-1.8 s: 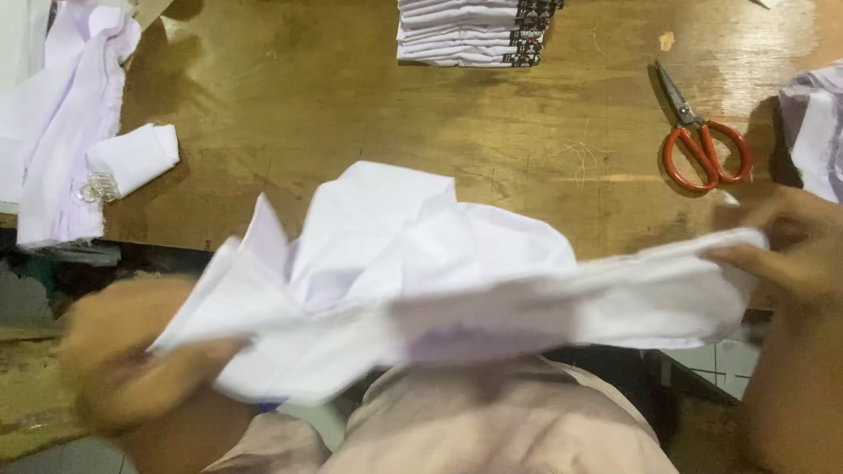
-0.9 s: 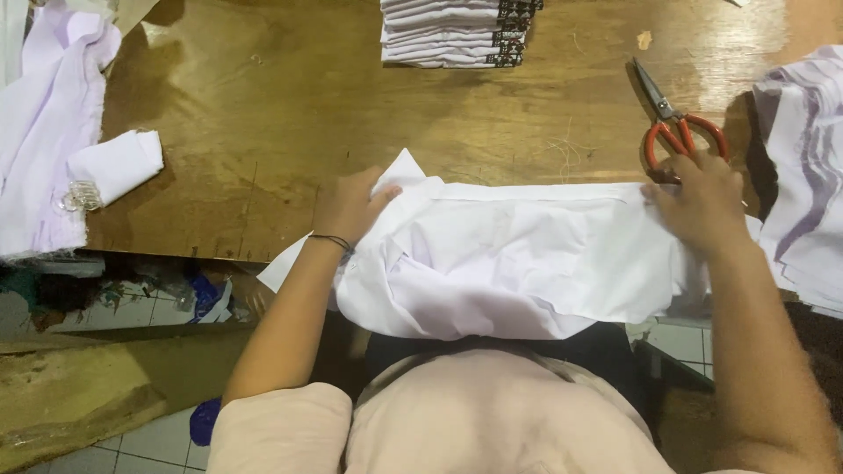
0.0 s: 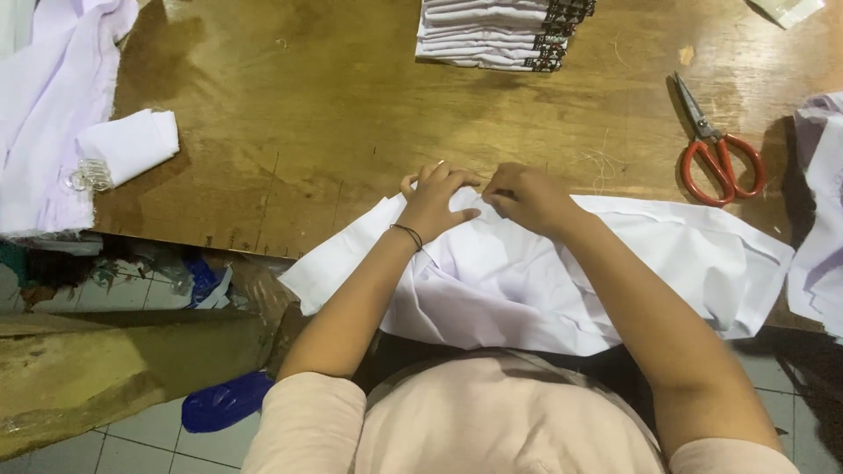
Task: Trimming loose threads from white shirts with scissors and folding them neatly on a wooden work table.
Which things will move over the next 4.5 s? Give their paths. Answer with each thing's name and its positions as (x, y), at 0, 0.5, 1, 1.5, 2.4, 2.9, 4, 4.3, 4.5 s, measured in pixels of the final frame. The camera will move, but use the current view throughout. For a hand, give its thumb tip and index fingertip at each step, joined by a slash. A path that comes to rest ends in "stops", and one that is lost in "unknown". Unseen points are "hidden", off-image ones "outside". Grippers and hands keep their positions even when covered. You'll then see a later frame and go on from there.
red-handled scissors: (709, 138) (709, 138) (709, 138) (709, 138) (666, 142) (563, 201) (555, 196) (569, 185) (589, 167)
left hand: (480, 214)/(477, 182) (483, 189)/(483, 183) (465, 171)/(470, 173) (453, 162)/(451, 168) (453, 165)/(454, 171) (454, 162)/(452, 170) (447, 174)/(450, 172) (444, 160)/(448, 167) (448, 162)/(450, 165)
right hand: (489, 203)/(489, 199) (494, 174)/(499, 172) (600, 174)/(603, 168) (703, 176)/(738, 161) (681, 177)/(691, 152) (571, 221)/(583, 195) (565, 213)/(578, 190) (578, 203)/(593, 186) (597, 188)/(605, 164)

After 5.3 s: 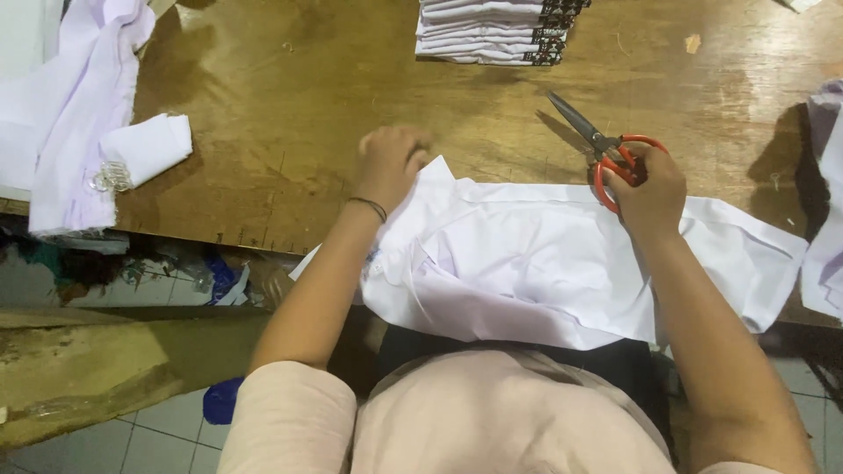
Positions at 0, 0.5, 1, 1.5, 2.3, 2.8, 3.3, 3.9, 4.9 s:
white collared shirt: (540, 263) (540, 263) (538, 260) (539, 260) (547, 259) (549, 235) (541, 227) (541, 224) (535, 219)
red-handled scissors: (606, 147) (609, 146) (607, 143) (608, 144) (608, 151) (651, 171) (656, 101) (639, 119) (616, 159)
left hand: (427, 151)/(427, 144) (447, 186)/(449, 191) (427, 156)/(427, 167) (395, 150)/(389, 108) (483, 181)/(474, 174) (486, 106)/(468, 99) (478, 113)/(490, 97) (521, 144)/(518, 136) (516, 112)/(529, 100)
right hand: (603, 172)/(628, 150) (608, 168)/(625, 150) (608, 170)/(625, 152) (610, 170)/(624, 151) (600, 176)/(625, 155) (654, 197)/(671, 174) (665, 116)/(679, 105) (611, 132)/(642, 126) (598, 176)/(633, 163)

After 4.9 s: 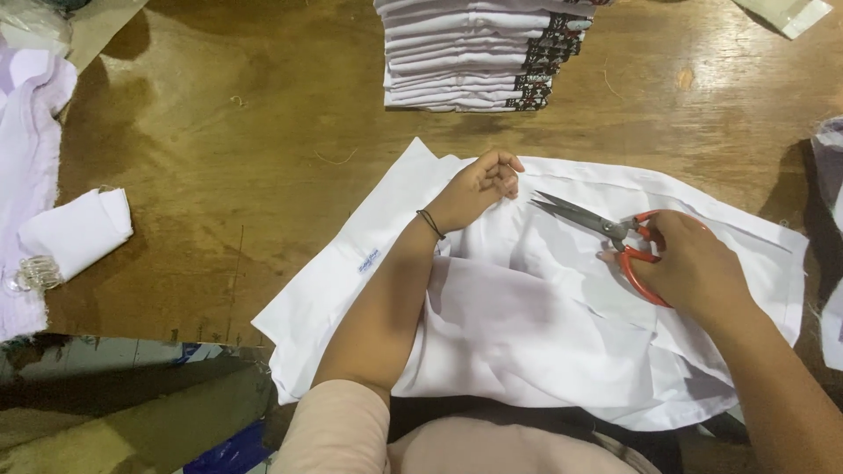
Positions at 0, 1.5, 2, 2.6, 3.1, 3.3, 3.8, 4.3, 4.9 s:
red-handled scissors: (622, 234) (619, 240) (615, 236) (614, 233) (582, 238) (583, 236) (585, 234) (581, 234) (576, 234)
left hand: (505, 185)/(519, 172) (516, 186)/(529, 174) (514, 189)/(530, 174) (519, 182)/(526, 165) (514, 173)/(518, 155) stops
right hand: (604, 257)/(640, 235) (605, 265)/(646, 245) (619, 259)/(643, 240) (607, 261)/(639, 241) (567, 265)/(602, 238) (568, 264)/(604, 234) (573, 260)/(611, 236) (567, 261)/(602, 232) (561, 258)/(600, 240)

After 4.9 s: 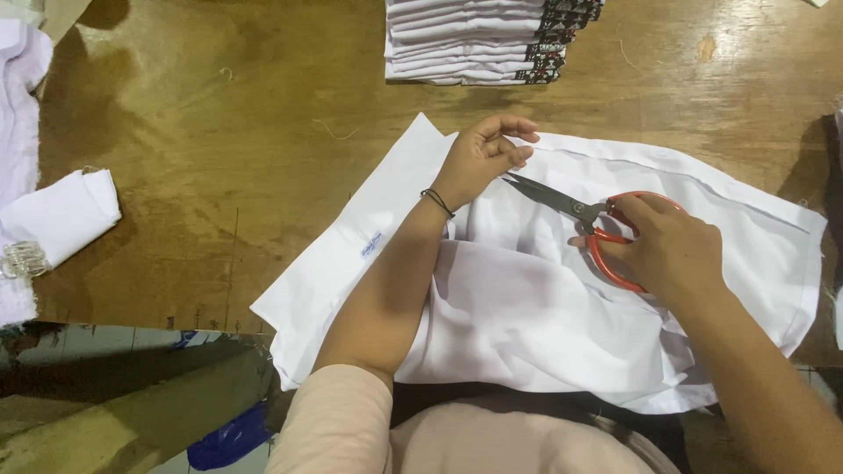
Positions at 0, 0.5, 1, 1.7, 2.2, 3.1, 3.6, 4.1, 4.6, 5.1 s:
white collared shirt: (543, 269) (541, 267) (553, 270) (566, 278) (588, 289) (583, 290) (593, 291) (574, 293) (570, 290) (567, 288)
red-handled scissors: (591, 215) (594, 214) (750, 177) (747, 278) (738, 316) (714, 343) (716, 339) (665, 304) (642, 294) (633, 287)
left hand: (530, 151)/(532, 133) (527, 146)/(528, 129) (461, 96)/(463, 97) (542, 254)/(549, 242) (563, 239)/(561, 244) (606, 266)/(583, 271) (578, 299)/(584, 309) (558, 330)/(577, 332) (563, 327)/(586, 332) (574, 351)/(588, 344)
right hand: (576, 241)/(617, 221) (579, 242)/(621, 219) (713, 194)/(754, 201) (715, 306)/(736, 293) (710, 348)/(737, 322) (709, 383)/(730, 340) (711, 380)/(739, 349) (679, 327)/(700, 296) (650, 317)/(670, 287) (639, 305)/(662, 280)

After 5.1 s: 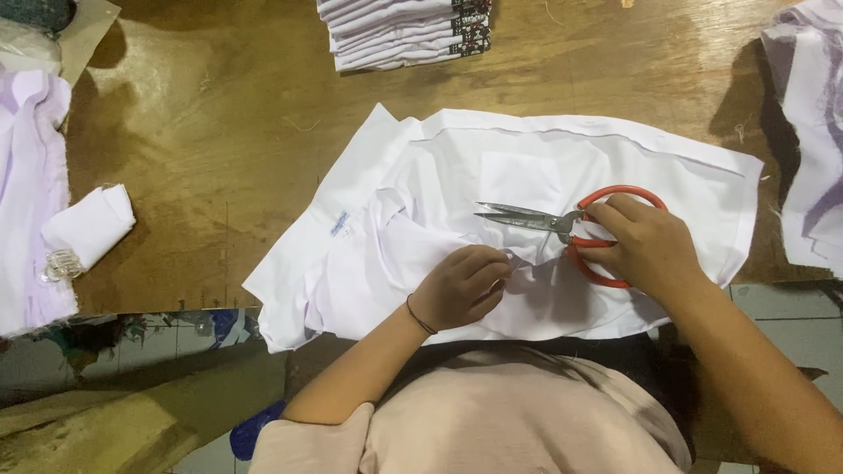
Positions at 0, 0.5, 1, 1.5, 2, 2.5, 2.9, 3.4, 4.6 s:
white collared shirt: (501, 232) (501, 233) (504, 233) (510, 232) (512, 232) (515, 235) stops
red-handled scissors: (566, 225) (567, 229) (618, 254) (621, 279) (609, 275) (644, 266) (649, 272) (650, 283) (618, 283)
left hand: (501, 281)/(510, 273) (505, 283)/(509, 273) (501, 263)/(504, 273) (517, 250)/(518, 259) (519, 254)/(520, 260) (467, 180)/(473, 183) (511, 87)/(536, 19) (526, 197)/(535, 194) (497, 228)/(519, 240)
right hand: (574, 242)/(590, 214) (565, 245)/(591, 221) (631, 287)/(641, 249) (637, 306)/(651, 283) (628, 302)/(631, 275) (656, 300)/(661, 268) (643, 306)/(660, 278) (643, 317)/(663, 293) (635, 317)/(635, 292)

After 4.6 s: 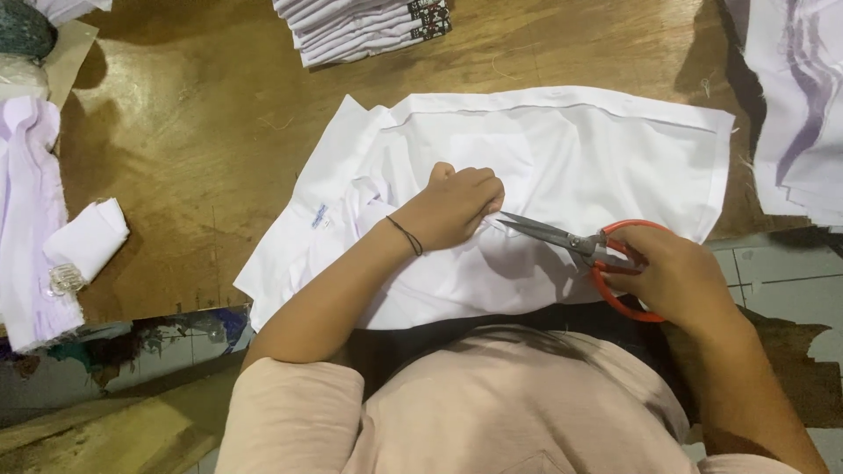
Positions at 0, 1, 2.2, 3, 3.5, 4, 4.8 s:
white collared shirt: (487, 211) (486, 213) (488, 213) (416, 216) (417, 211) (425, 207) (428, 209)
red-handled scissors: (587, 248) (653, 98) (619, 32) stops
left hand: (462, 204)/(484, 214) (375, 156)/(373, 137) (309, 155)/(307, 158) outside (226, 175)/(199, 169) (422, 217)/(427, 198) (458, 218)/(454, 206)
right hand: (608, 280)/(607, 256) (661, 129)/(682, 108) (704, 151)/(759, 153) unknown

